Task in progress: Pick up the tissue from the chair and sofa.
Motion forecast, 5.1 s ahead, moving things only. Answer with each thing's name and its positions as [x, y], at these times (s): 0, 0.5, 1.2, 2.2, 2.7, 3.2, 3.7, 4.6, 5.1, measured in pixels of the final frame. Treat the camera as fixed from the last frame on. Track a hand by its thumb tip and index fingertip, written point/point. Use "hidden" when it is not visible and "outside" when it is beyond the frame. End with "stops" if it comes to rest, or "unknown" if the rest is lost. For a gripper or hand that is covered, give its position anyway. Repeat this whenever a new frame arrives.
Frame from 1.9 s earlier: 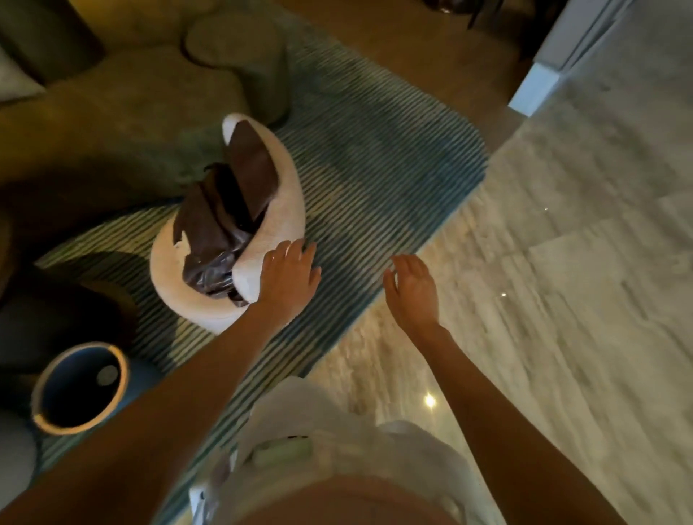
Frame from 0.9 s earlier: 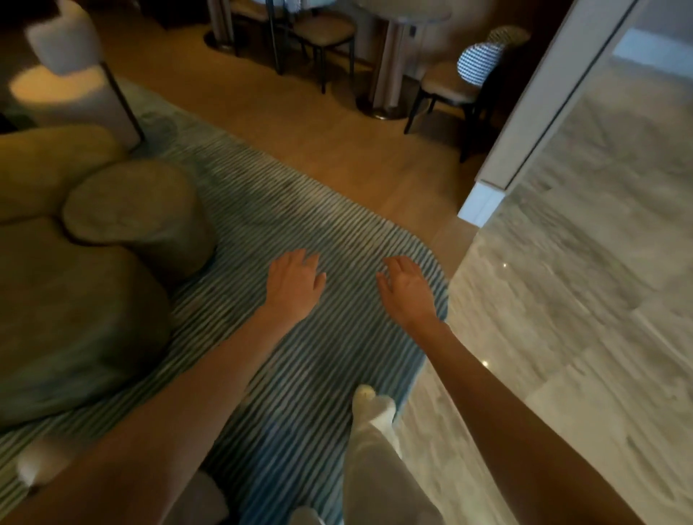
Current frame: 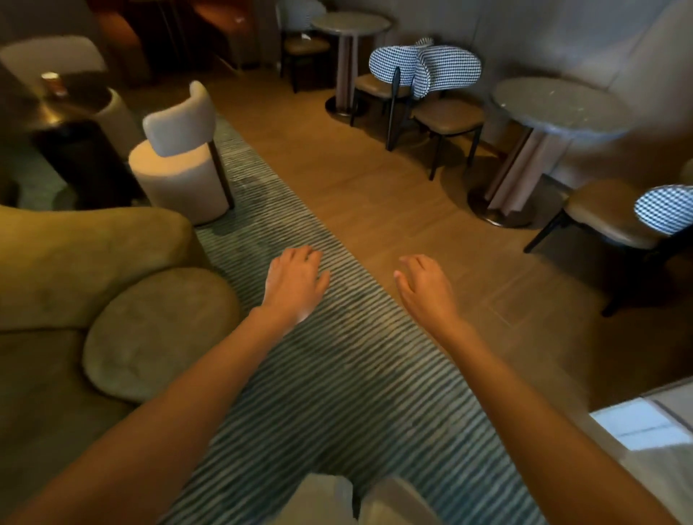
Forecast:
left hand: [328, 269]/[319, 253] [342, 158]/[335, 152] [293, 80]/[287, 77] [288, 37]/[282, 33] [276, 21]/[272, 19] [274, 9]/[270, 8] outside outside outside
right hand: [400, 273]/[405, 267] [379, 155]/[380, 152] [314, 76]/[315, 78] [306, 36]/[306, 38] [293, 17]/[294, 18] [290, 4]/[290, 6] outside/[278, 2] outside outside/[294, 1]

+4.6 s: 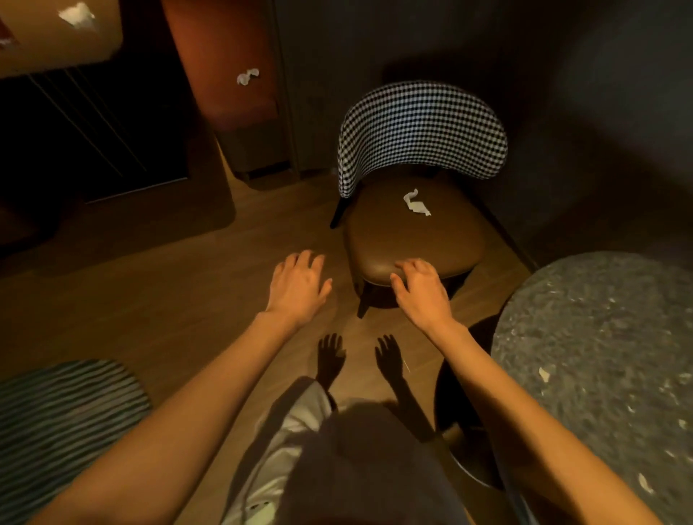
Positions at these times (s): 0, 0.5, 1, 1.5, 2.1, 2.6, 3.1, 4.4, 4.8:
crumpled white tissue: [416, 203] [416, 203] [416, 203] [409, 201] [405, 192] [325, 138] [243, 72] [215, 33] [241, 62]
left hand: [330, 278]/[321, 253] [380, 191]/[376, 180] [394, 177]/[383, 181] [388, 187]/[378, 187] [376, 173]/[369, 169] [265, 161]/[258, 152] [200, 109]/[190, 96] [190, 34]/[189, 27] [223, 63]/[227, 54]
right hand: [394, 274]/[399, 263] [418, 195]/[421, 193] [425, 184]/[428, 176] [410, 212]/[406, 196] [409, 194]/[409, 193] [328, 144]/[330, 138] [245, 79]/[246, 67] [213, 34]/[216, 31] [239, 61]/[243, 60]

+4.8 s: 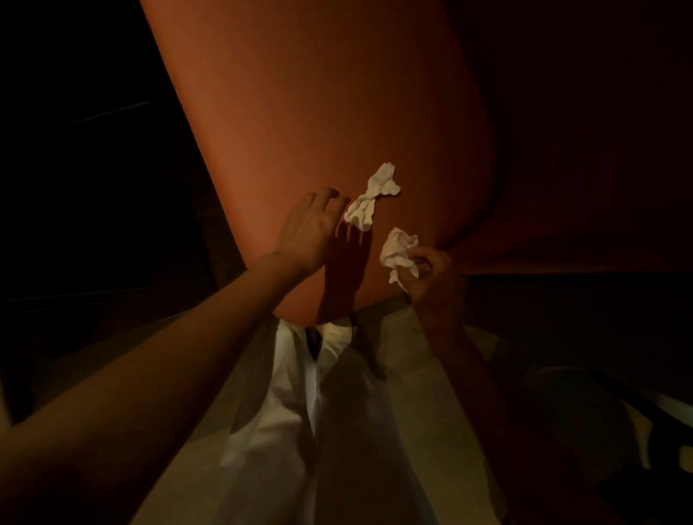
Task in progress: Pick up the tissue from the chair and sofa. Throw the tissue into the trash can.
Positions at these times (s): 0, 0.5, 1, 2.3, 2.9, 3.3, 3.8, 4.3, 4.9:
crumpled white tissue: [398, 253] [382, 244] [394, 226] outside hidden hidden hidden hidden hidden
twisted white tissue: [371, 196] [374, 199] [363, 211] outside hidden hidden hidden hidden hidden
left hand: [338, 237]/[344, 193] [355, 218]/[380, 184] [352, 219]/[360, 201] outside unknown
right hand: [399, 264]/[405, 250] [384, 255]/[386, 245] [392, 240]/[399, 229] outside unknown

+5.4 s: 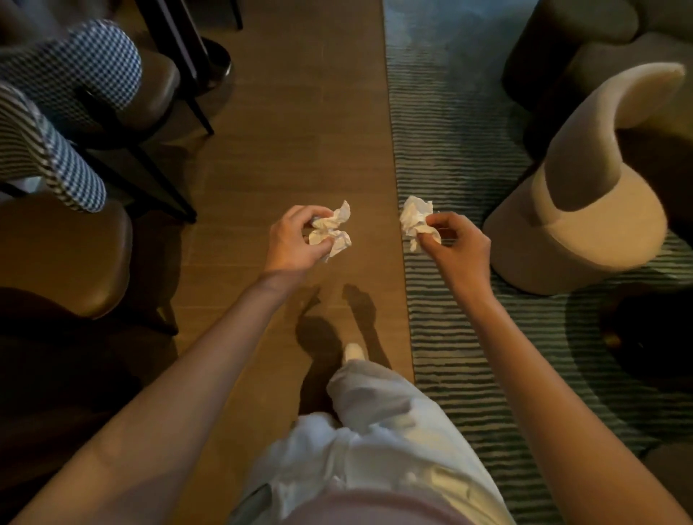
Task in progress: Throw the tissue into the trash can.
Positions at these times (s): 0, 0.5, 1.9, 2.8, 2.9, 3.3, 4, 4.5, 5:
crumpled white tissue: [418, 221] [366, 112] outside outside outside outside outside outside outside
twisted white tissue: [332, 229] [303, 110] outside outside outside outside outside outside outside
left hand: [333, 241]/[333, 215] [302, 114]/[302, 92] outside outside outside outside outside outside outside
right hand: [421, 235]/[426, 220] [367, 116]/[370, 104] outside outside outside outside outside outside outside

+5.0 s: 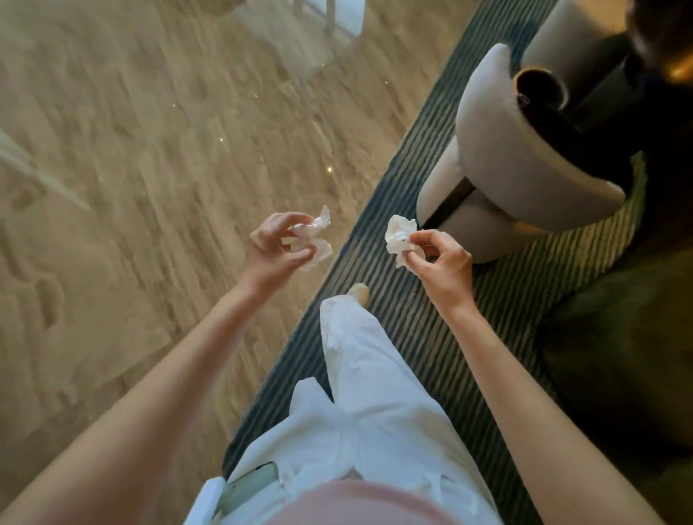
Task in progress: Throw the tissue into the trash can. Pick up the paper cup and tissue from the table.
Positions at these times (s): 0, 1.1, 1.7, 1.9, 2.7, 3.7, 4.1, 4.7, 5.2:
crumpled white tissue: [401, 237] [474, 22] [544, 9] [556, 19] [522, 104] [519, 110] stops
twisted white tissue: [311, 238] outside outside outside [538, 75] [525, 80] [525, 80] [525, 80] hidden
left hand: [315, 251]/[312, 224] outside outside outside [548, 49]/[558, 50] [575, 14]/[584, 16] outside outside outside
right hand: [406, 250]/[409, 240] outside outside outside [550, 46]/[554, 49] [578, 29]/[578, 44] outside outside outside

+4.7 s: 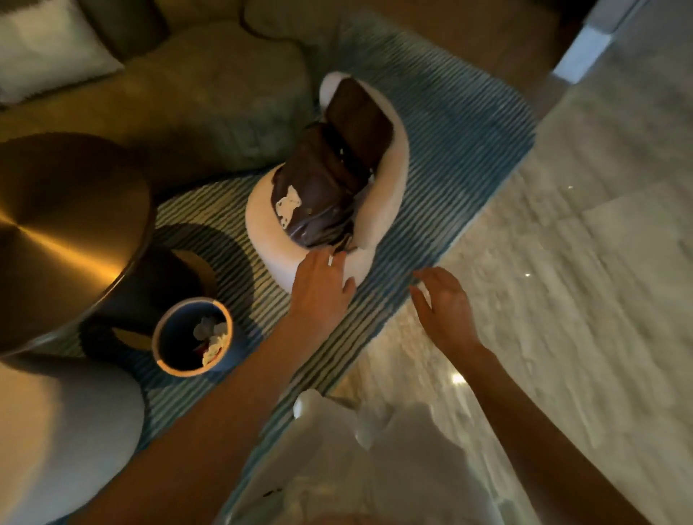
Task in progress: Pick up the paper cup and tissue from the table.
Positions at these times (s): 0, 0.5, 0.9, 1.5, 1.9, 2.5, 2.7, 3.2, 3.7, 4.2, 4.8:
left hand: [353, 274]/[341, 247] [560, 231]/[543, 203] [598, 152]/[577, 130] [601, 34]/[585, 22] outside outside outside outside outside outside outside
right hand: [415, 290]/[415, 278] [640, 243]/[638, 228] [662, 144]/[658, 135] [668, 29]/[660, 29] outside outside outside outside outside outside outside

